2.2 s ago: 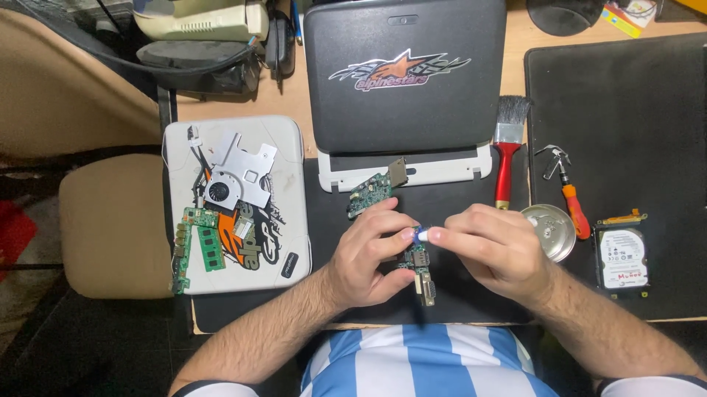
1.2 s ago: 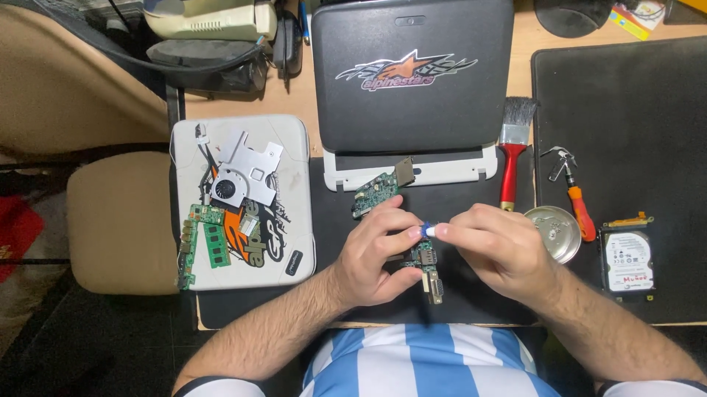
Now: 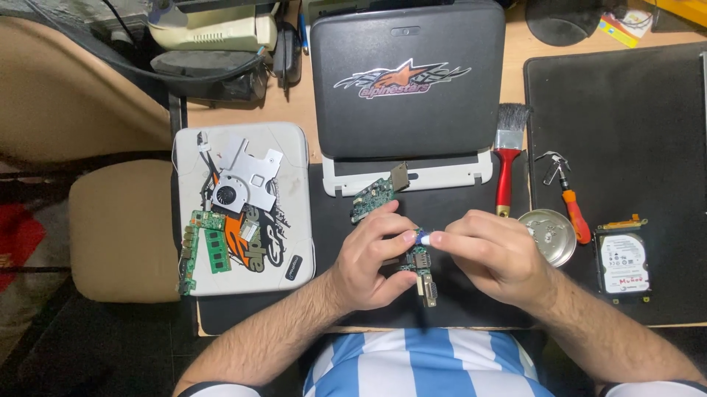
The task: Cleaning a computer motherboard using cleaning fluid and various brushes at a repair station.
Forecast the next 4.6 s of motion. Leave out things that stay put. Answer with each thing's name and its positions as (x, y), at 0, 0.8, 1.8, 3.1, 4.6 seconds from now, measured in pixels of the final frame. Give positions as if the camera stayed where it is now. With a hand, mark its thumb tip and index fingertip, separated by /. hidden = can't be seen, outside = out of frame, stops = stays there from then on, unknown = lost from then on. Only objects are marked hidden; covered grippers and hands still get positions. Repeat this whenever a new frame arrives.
white toothbrush with blue bristles: (434, 239) (444, 229) (449, 235) (437, 227) (454, 245)
right hand: (450, 235)/(425, 236) (454, 235)/(440, 222) (455, 235)/(440, 224) (446, 235)/(433, 223) (458, 238)/(440, 232)

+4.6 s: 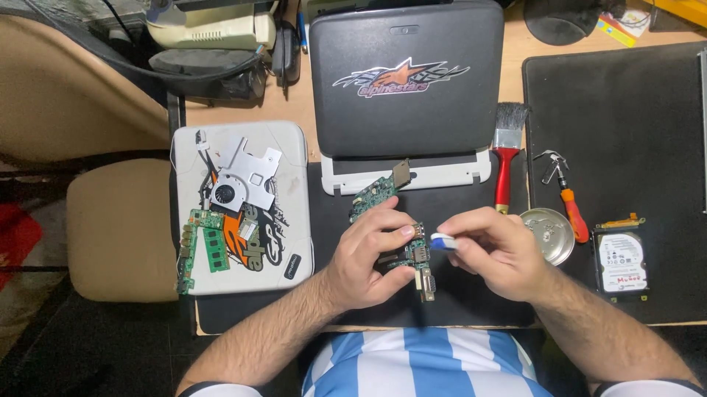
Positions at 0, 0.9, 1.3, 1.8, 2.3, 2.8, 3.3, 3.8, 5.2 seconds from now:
white toothbrush with blue bristles: (453, 243) (430, 237) (438, 242) (432, 226) (434, 223) (431, 227) (431, 229) stops
left hand: (417, 270)/(413, 234) (423, 273)/(413, 244) (428, 281)/(419, 248) (422, 278)/(415, 242) (421, 273)/(412, 235) (423, 273)/(414, 235) (420, 271)/(411, 237) (420, 274)/(410, 244) (423, 271)/(412, 244)
right hand: (457, 236)/(439, 230) (438, 236)/(425, 227) (451, 241)/(431, 236) (447, 234)/(435, 221) (445, 231)/(434, 218) (443, 234)/(433, 223) (443, 238)/(431, 227) (440, 244)/(427, 235) (436, 237)/(425, 228)

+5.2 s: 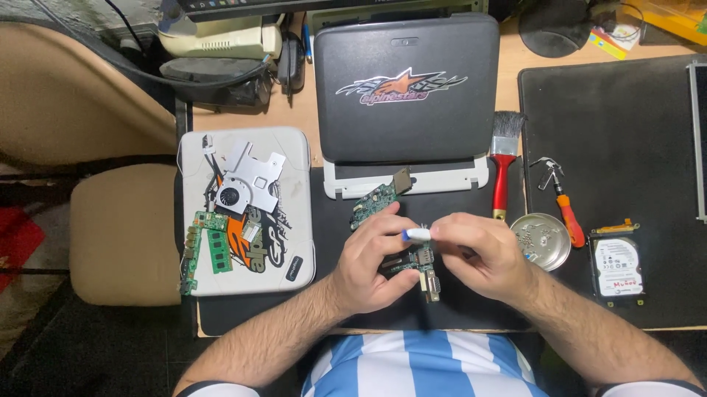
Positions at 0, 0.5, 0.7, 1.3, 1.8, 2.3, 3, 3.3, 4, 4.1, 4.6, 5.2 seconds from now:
white toothbrush with blue bristles: (428, 234) (430, 237) (449, 240) (429, 234) (443, 240) (432, 227) (437, 234) (442, 224) (429, 225) (440, 199) (436, 228) (428, 222)
right hand: (435, 238)/(425, 229) (443, 240)/(427, 232) (457, 240)/(442, 229) (439, 240)/(428, 230) (452, 242)/(437, 231) (440, 236)/(431, 223) (450, 236)/(433, 227) (453, 230)/(443, 215) (445, 224)/(430, 223) (453, 212)/(438, 208) (443, 236)/(436, 223) (436, 228)/(425, 222)

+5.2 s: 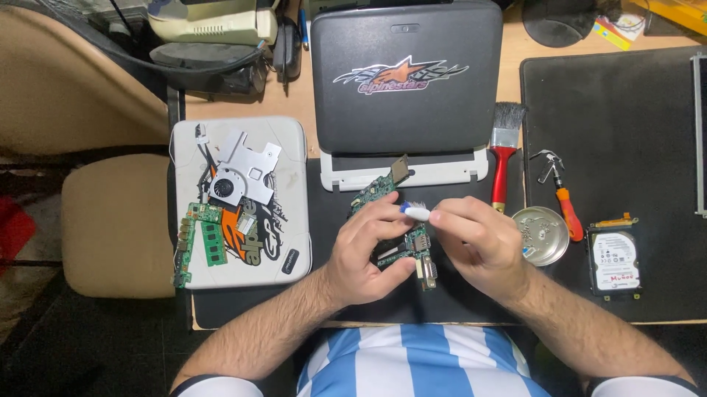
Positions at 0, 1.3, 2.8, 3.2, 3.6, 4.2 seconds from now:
white toothbrush with blue bristles: (426, 215) (425, 221) (437, 217) (429, 222) (446, 230) (430, 229)
right hand: (435, 221)/(424, 215) (432, 224)/(420, 218) (443, 225)/(437, 208) (433, 233)/(427, 220) (454, 233)/(440, 220) (437, 237)/(430, 225)

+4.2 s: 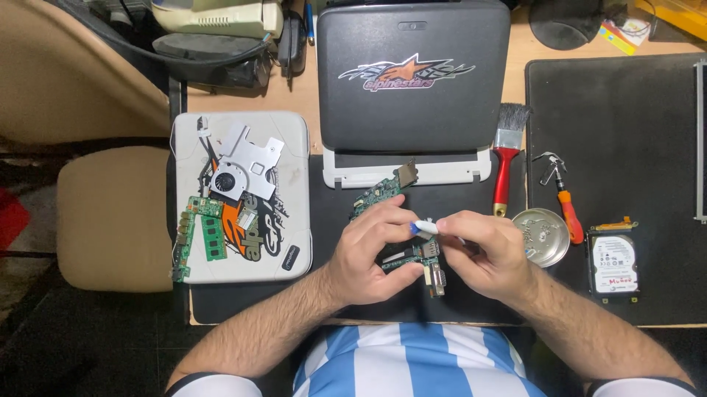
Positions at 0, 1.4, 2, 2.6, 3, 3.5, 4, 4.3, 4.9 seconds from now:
green laptop motherboard: (407, 228) (405, 228) (407, 229) (408, 229) (407, 231) (394, 223) (389, 226) (395, 226) (390, 221)
white toothbrush with blue bristles: (434, 228) (434, 229) (435, 223) (449, 219) (435, 230) (454, 208) (433, 210) (441, 238) (428, 238)
left hand: (426, 265)/(417, 234) (425, 266)/(415, 236) (428, 265)/(420, 233) (428, 266)/(422, 231) (428, 268)/(419, 239) (414, 260)/(404, 224) (413, 265)/(397, 227) (421, 269)/(404, 226) (419, 257)/(408, 217)
right hand: (440, 236)/(435, 224) (438, 236)/(429, 226) (437, 234)/(430, 220) (454, 226)/(447, 212) (440, 238)/(431, 228) (464, 222)/(456, 199) (442, 227)/(441, 200) (444, 246)/(441, 229) (437, 246)/(428, 234)

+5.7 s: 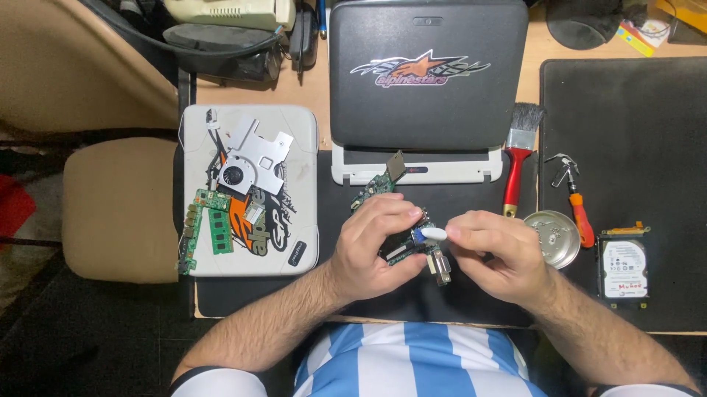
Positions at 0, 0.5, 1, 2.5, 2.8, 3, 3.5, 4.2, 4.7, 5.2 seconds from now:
white toothbrush with blue bristles: (442, 234) (452, 228) (467, 233) (449, 227) (443, 227) (436, 229) (434, 226) (445, 226) (439, 232) (435, 230)
right hand: (450, 244)/(440, 232) (460, 239)/(451, 224) (471, 238)/(461, 225) (453, 238)/(452, 222) (451, 241)/(447, 225) (450, 238)/(443, 226) (450, 235)/(442, 227) (456, 236)/(451, 221) (454, 236)/(445, 228) (452, 235)/(442, 227)

